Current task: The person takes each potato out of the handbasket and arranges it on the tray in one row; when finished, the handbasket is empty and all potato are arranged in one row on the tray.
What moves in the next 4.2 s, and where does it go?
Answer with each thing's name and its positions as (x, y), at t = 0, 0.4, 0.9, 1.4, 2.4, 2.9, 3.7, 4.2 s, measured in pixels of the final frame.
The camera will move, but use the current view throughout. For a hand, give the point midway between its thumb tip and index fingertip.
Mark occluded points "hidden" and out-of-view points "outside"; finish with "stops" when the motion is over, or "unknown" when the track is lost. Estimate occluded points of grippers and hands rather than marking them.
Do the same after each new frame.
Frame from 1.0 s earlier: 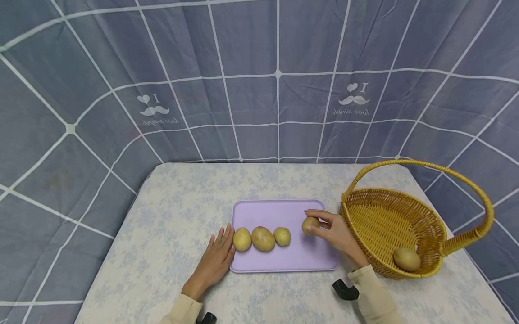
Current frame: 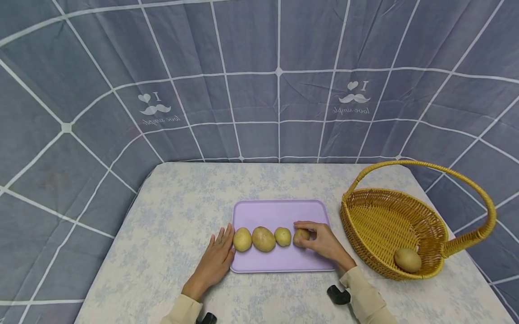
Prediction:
right hand: (292, 234) (289, 234) (289, 233) (304, 225) (397, 226) (391, 235) (385, 250) (386, 255)

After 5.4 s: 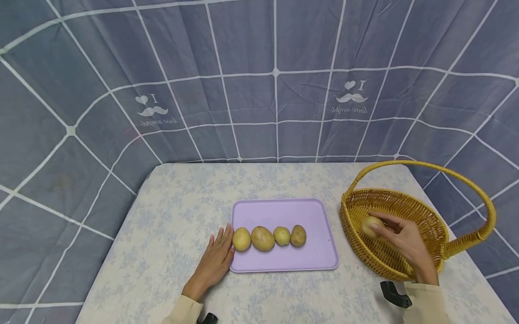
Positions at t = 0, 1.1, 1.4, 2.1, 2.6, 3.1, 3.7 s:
oval tan potato: (372, 227) (315, 231) (315, 232) (315, 230) (315, 231) (315, 229) hidden
right hand: (369, 221) (311, 225) (310, 226) (306, 224) stops

